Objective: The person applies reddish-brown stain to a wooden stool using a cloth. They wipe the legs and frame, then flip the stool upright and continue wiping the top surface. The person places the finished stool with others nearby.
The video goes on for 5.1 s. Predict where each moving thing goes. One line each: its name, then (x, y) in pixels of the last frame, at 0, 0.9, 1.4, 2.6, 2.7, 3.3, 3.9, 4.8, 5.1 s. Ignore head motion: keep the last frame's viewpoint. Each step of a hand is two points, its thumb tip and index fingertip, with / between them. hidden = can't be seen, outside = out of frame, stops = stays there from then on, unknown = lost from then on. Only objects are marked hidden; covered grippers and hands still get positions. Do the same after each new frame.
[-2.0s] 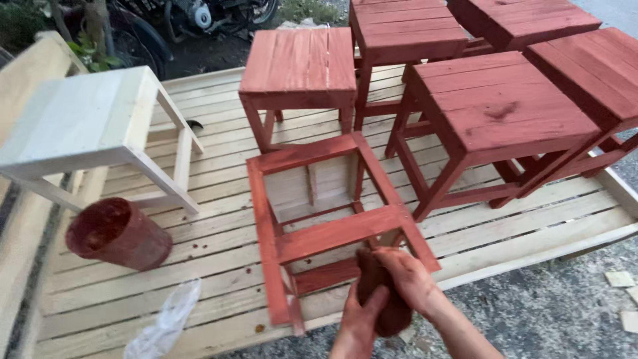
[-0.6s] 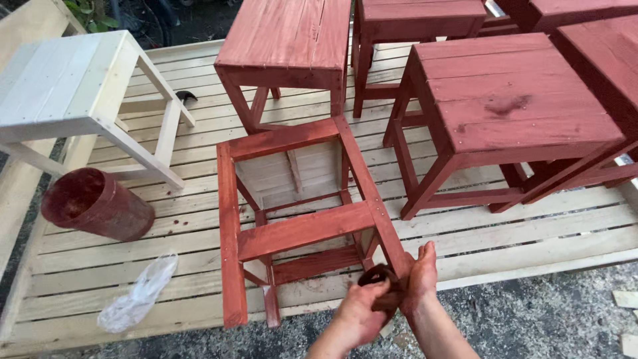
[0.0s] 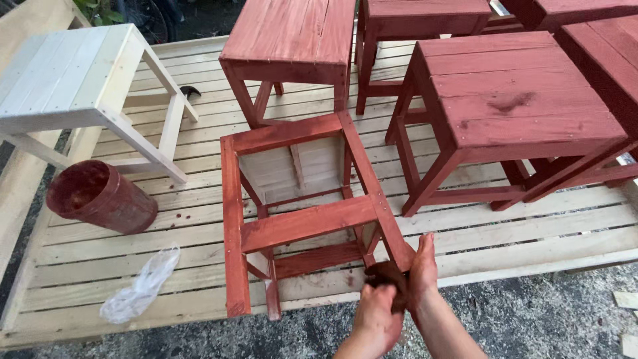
dark brown staining cloth: (387, 282) (385, 286) (357, 296) (351, 249) (339, 225) (322, 310) (272, 268) (269, 254) (262, 251)
partly red-stained wooden stool: (307, 207) (306, 208) (295, 216) (298, 214) (299, 216) (299, 216) (304, 214) (314, 206) (314, 206)
left hand: (392, 309)/(395, 295) (371, 280)/(378, 258) (340, 279)/(337, 264) (323, 223)/(329, 223) (316, 212)/(324, 205) (300, 278)/(317, 279) (247, 269)/(234, 252) (255, 247)/(235, 231) (248, 246)/(226, 230)
right hand: (433, 239)/(406, 238) (428, 231)/(391, 236) (410, 253)/(385, 250) (418, 250)/(404, 247) (420, 255)/(401, 250) (319, 291)/(316, 279) (282, 244)/(282, 234) (260, 241)/(256, 217) (248, 226)/(246, 196)

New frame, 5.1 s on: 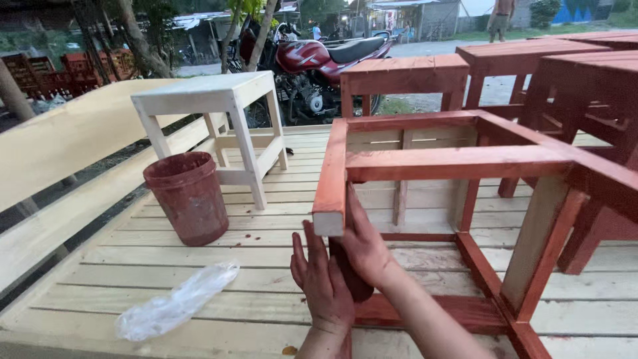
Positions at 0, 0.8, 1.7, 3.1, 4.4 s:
dark brown staining cloth: (351, 271) (353, 314) (354, 272) (352, 285) (351, 284)
left hand: (334, 257)/(312, 226) (329, 270)/(308, 237) (311, 264)/(297, 229) (297, 190)/(285, 151) (300, 191)/(285, 155)
right hand: (340, 227)/(345, 187) (345, 270)/(349, 239) (331, 201)/(338, 154) (327, 204)/(324, 191) (319, 201)/(323, 170)

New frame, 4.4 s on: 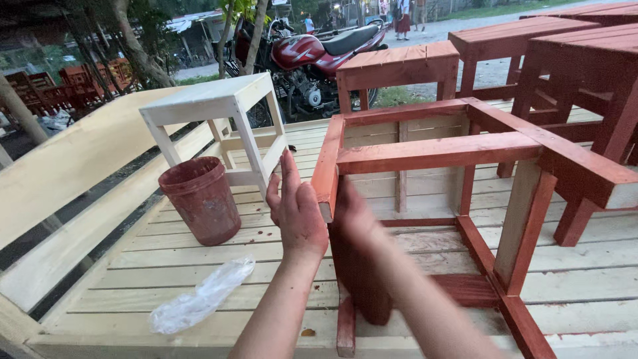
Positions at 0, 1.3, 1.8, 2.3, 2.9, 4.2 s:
dark brown staining cloth: (359, 269) (359, 295) (375, 304) (382, 306) (368, 305) (385, 313)
left hand: (305, 188)/(289, 156) (305, 189)/(292, 156) (290, 195)/(279, 170) (340, 282)/(318, 266) (338, 294)/(320, 273) (343, 293)/(325, 277)
right hand: (324, 195)/(325, 167) (325, 245)/(342, 187) (379, 298)/(350, 290) (366, 301)/(351, 271) (337, 271)/(350, 228) (372, 292)/(361, 275)

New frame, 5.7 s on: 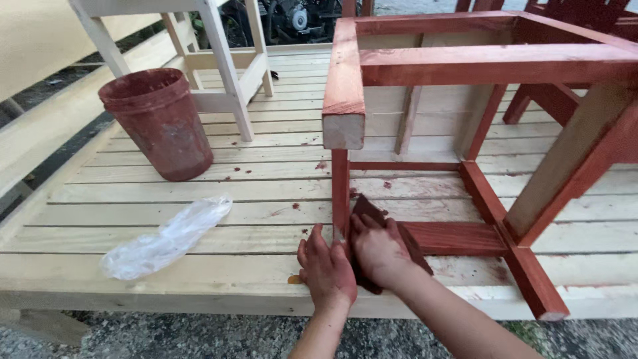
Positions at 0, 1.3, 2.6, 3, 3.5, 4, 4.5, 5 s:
dark brown staining cloth: (384, 244) (391, 267) (391, 270) (390, 268) (371, 263) (370, 272) (360, 242) (384, 240)
left hand: (337, 241)/(318, 224) (297, 245)/(285, 222) (290, 244)/(287, 225) (296, 246)/(293, 225) (299, 248)/(296, 227) (303, 242)/(302, 223) (309, 245)/(307, 226) (311, 241)/(308, 224)
right hand: (362, 246)/(353, 223) (332, 277)/(323, 242) (370, 297)/(335, 266) (368, 303)/(335, 272) (361, 277)/(331, 248) (364, 274)/(338, 246) (367, 238)/(330, 224) (401, 241)/(372, 219)

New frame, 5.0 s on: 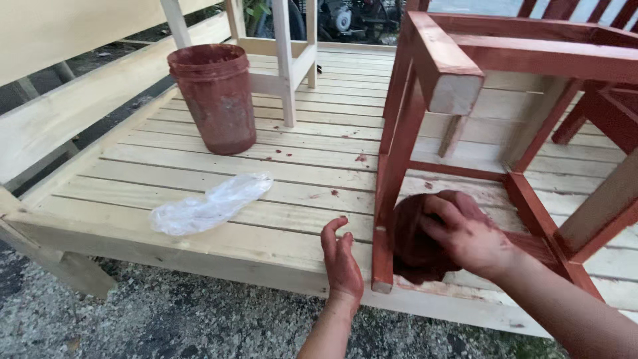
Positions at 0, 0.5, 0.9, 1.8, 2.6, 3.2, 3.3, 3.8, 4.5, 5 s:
dark brown staining cloth: (421, 239) (401, 244) (412, 237) (409, 249) (396, 271) (437, 240) (438, 225) (509, 214) (570, 206) (558, 230)
left hand: (347, 229)/(345, 212) (346, 231)/(345, 214) (349, 238)/(347, 220) (347, 234)/(345, 217) (334, 226)/(339, 213) (416, 255)/(391, 217) (450, 240)/(410, 200) (589, 140)/(556, 145) outside (634, 144)/(623, 156)
right hand: (438, 243)/(410, 216) (416, 259)/(375, 226) (429, 238)/(405, 217) (420, 276)/(403, 240) (423, 296)/(377, 271) (452, 215)/(443, 197) (459, 221)/(446, 198) outside (574, 244)/(637, 220) (585, 250)/outside

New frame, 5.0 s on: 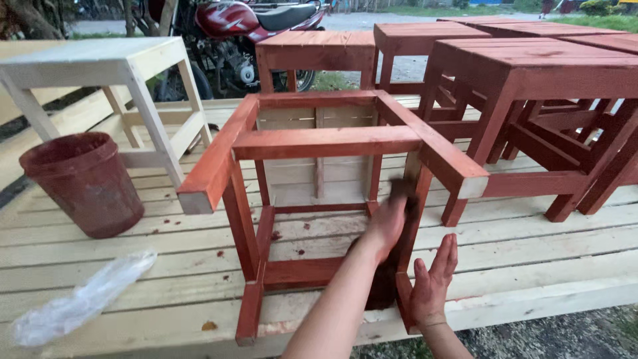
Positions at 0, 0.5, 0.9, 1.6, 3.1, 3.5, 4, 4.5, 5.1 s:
dark brown staining cloth: (387, 249) (374, 269) (384, 263) (399, 216) (414, 220) (417, 219) (398, 187) (401, 241) (407, 231)
left hand: (409, 179)/(417, 183) (404, 235)/(399, 250) (390, 203)/(402, 220) (414, 155)/(427, 144) (411, 142)/(417, 134) (426, 189)/(416, 152) (434, 145)/(431, 112) (381, 189)/(384, 168) (416, 188)/(409, 169)
right hand: (413, 259)/(446, 230) (418, 253)/(446, 226) (406, 252)/(436, 227) (395, 249)/(426, 223) (478, 165)/(482, 126) (476, 163)/(478, 124) (475, 165)/(488, 124) (474, 161)/(484, 121) (475, 161)/(481, 123)

